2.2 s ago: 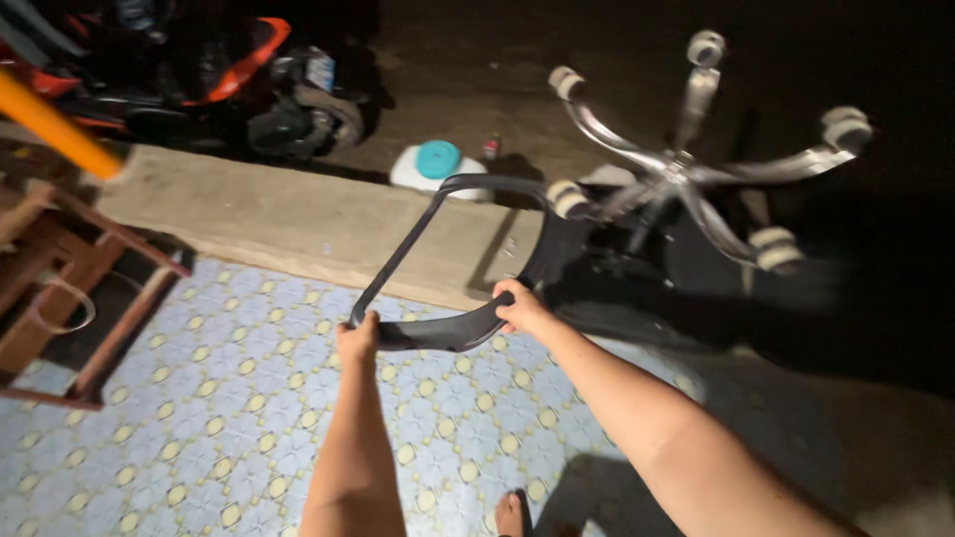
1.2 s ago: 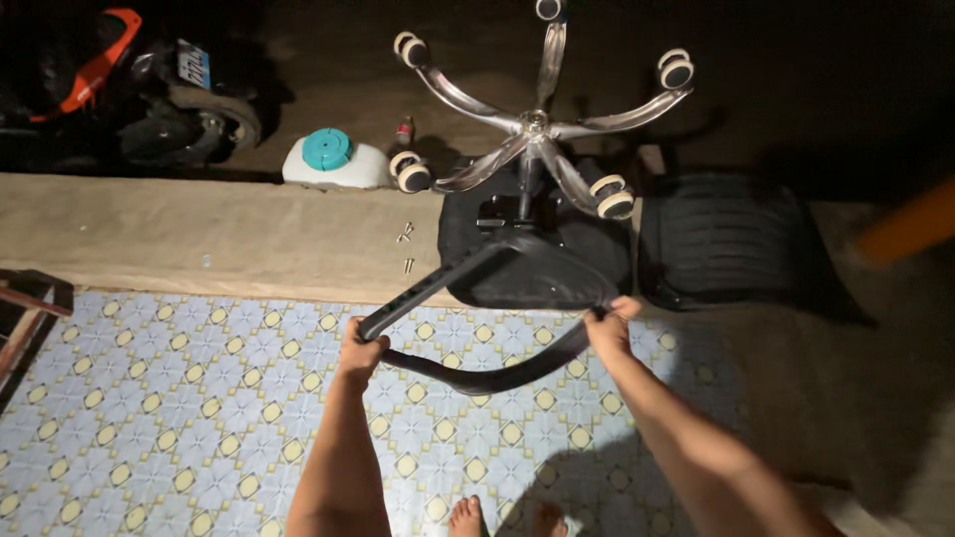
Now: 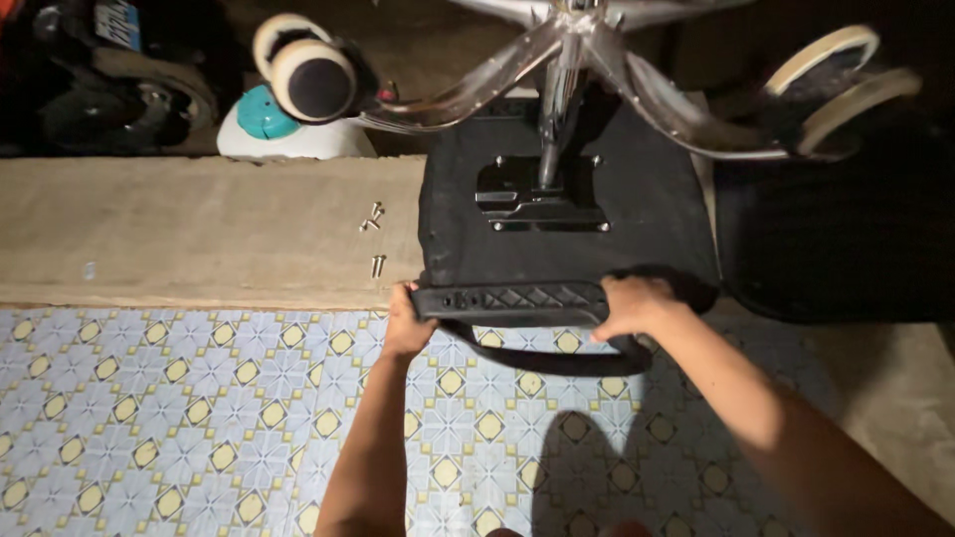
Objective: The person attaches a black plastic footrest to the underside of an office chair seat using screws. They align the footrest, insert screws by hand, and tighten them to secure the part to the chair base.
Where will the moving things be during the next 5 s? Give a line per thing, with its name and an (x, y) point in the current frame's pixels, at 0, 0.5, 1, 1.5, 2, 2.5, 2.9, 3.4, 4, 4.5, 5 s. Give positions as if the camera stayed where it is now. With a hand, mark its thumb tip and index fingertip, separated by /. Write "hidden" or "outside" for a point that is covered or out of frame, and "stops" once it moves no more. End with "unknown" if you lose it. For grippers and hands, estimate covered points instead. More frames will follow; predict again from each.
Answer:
left hand: (432, 317)/(413, 287) (447, 311)/(411, 306) (442, 304)/(416, 308) (438, 300)/(435, 309) (442, 309)/(444, 317) (449, 309)/(453, 318) (454, 309)/(453, 316) (442, 310)/(446, 317) (442, 317)/(447, 318) (442, 305)/(444, 311) (444, 302)/(443, 315)
right hand: (597, 346)/(611, 294) (592, 335)/(627, 294) (603, 319)/(619, 295) (598, 325)/(611, 297) (604, 323)/(605, 289) (596, 321)/(609, 291) (589, 322)/(608, 286) (587, 329)/(613, 293) (589, 331)/(614, 293) (585, 324)/(622, 288) (591, 335)/(621, 291)

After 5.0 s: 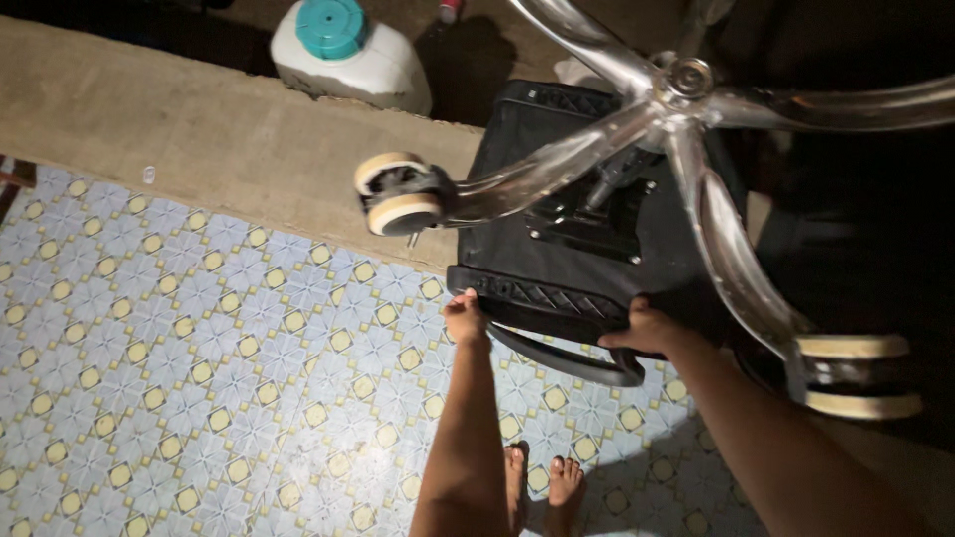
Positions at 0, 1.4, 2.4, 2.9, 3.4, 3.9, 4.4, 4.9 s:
black plastic loop-shaped footrest: (540, 298) (552, 300) (552, 298) (541, 300) (543, 290) (546, 309) (556, 313) (579, 290)
left hand: (468, 284)/(465, 294) (457, 289)/(442, 299) (462, 290)/(427, 286) (476, 292)/(452, 263) (484, 303)/(490, 279) (496, 305)/(494, 284) (504, 309)/(501, 286) (506, 275)/(502, 243)
right hand: (602, 344)/(640, 304) (646, 365)/(656, 314) (660, 362)/(647, 297) (621, 348)/(583, 291) (555, 281)/(556, 258) (579, 299)/(581, 274) (543, 224)/(547, 213) (428, 225)/(422, 228)

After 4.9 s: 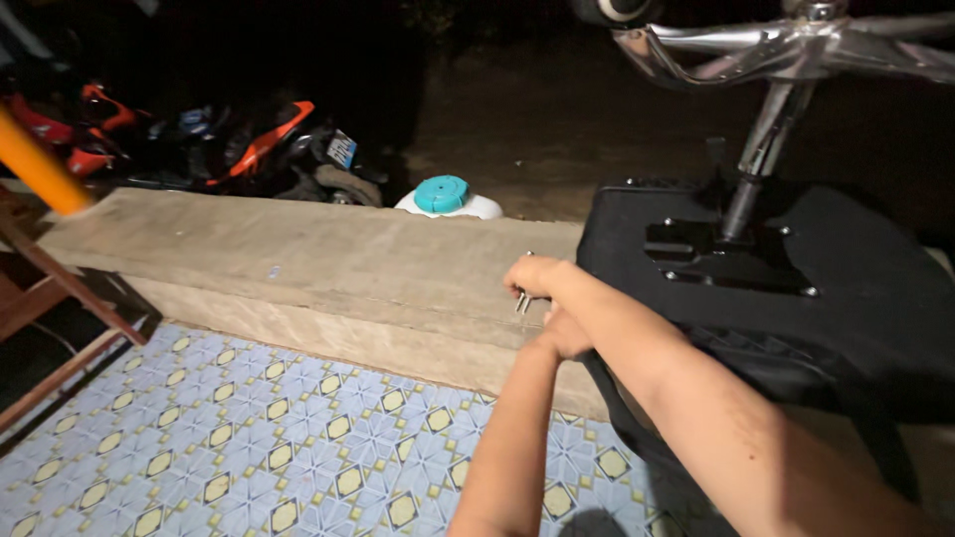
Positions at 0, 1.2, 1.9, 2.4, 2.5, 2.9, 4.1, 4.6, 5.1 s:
black plastic loop-shaped footrest: (716, 351) (698, 337) (702, 341) (699, 348) (698, 351) (698, 352) (734, 338) stops
silver screw: (527, 303) (635, 268) (643, 312) (635, 314) stops
right hand: (523, 291)/(516, 295) (642, 267)/(636, 260) (642, 302)/(637, 295) (633, 310)/(630, 300) (632, 313)/(630, 301) (630, 312)/(632, 306) stops

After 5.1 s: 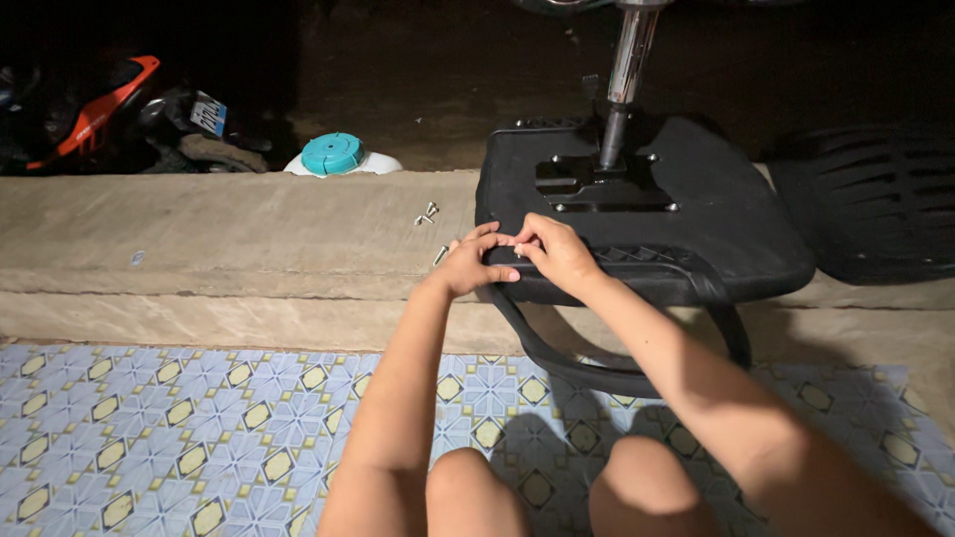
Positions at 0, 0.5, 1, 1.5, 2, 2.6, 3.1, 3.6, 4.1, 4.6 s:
black plastic loop-shaped footrest: (612, 260) (612, 258) (617, 257) (583, 271) (582, 278) (617, 254) (611, 254) (610, 257) (611, 254) (618, 254)
left hand: (515, 281)/(512, 241) (507, 278)/(509, 239) (505, 270)/(505, 240) (507, 269)/(504, 242) (508, 271)/(504, 235) (509, 271)/(502, 238) (509, 279)/(500, 241) (507, 281)/(502, 247) (508, 280)/(502, 241) (477, 190)/(491, 153)
right hand: (519, 248)/(524, 243) (518, 244)/(521, 240) (516, 242)/(519, 235) (519, 242)/(517, 235) (519, 247)/(518, 242) (517, 242)/(518, 235) (516, 248)/(520, 239) (517, 248)/(525, 243) (520, 245)/(521, 240) (536, 227)/(530, 217)

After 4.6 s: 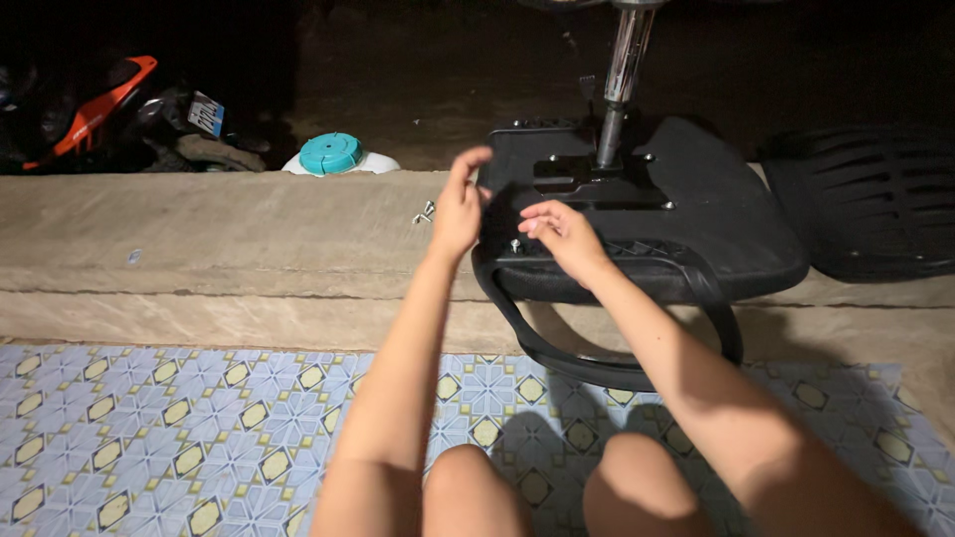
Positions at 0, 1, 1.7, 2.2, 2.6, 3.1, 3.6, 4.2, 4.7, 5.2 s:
black plastic loop-shaped footrest: (612, 252) (616, 250) (575, 262) (575, 262) (572, 265) (573, 262) (570, 263) (569, 263) (569, 263) (613, 252)
small black hex key: hidden (525, 211) (518, 234) (516, 232) (515, 237) (518, 236) (514, 230) (512, 232) (512, 234) hidden
left hand: (472, 188)/(485, 151) (510, 250)/(502, 233) (511, 259)/(504, 241) (512, 258)/(505, 241) (510, 253)/(502, 241) (508, 247)/(505, 240) (508, 249)/(503, 240) (506, 247)/(503, 241) stops
right hand: (530, 225)/(524, 215) (531, 221)/(529, 211) (525, 234)/(525, 230) (523, 233)/(525, 228) (520, 241)/(522, 231) (529, 243)/(528, 237) (522, 235)/(527, 227) (522, 230)/(524, 224) (523, 237)/(524, 228) (508, 241)/(513, 231)

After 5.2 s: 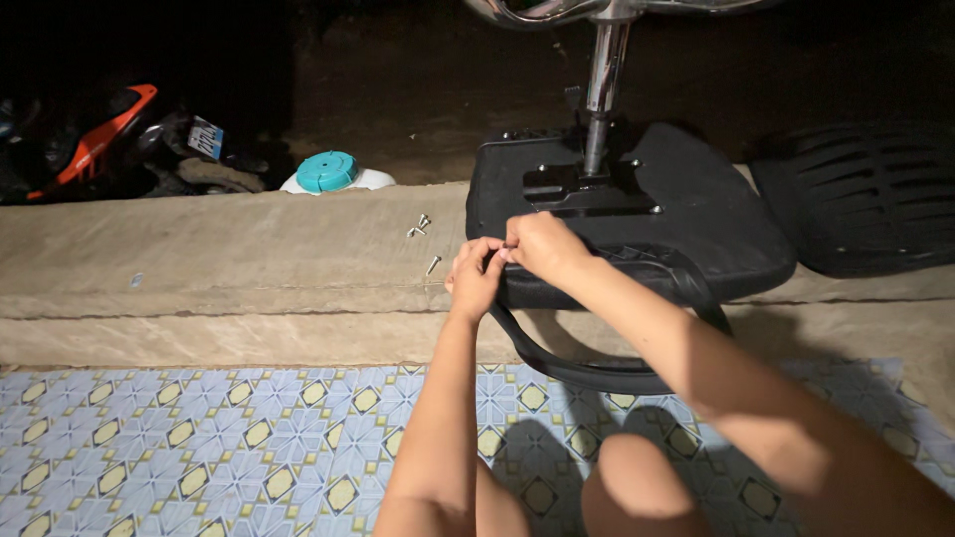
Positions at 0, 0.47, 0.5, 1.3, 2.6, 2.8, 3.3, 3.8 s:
black plastic loop-shaped footrest: (612, 260) (573, 276) (575, 276) (565, 267) (561, 281) (570, 262) (618, 264) (608, 264)
small black hex key: hidden hidden hidden (508, 241) (505, 251) (513, 241) (504, 262) (505, 249)
left hand: (507, 253)/(504, 249) (501, 256)/(503, 251) (499, 257)/(502, 250) (492, 249)/(501, 250) (517, 284)/(494, 251) stops
right hand: (507, 253)/(511, 243) (512, 266)/(508, 252) (506, 265)/(506, 251) (495, 231)/(498, 224) (477, 240)/(481, 229) (505, 228)/(509, 223) (515, 279)/(511, 264) (483, 229)/(479, 223)

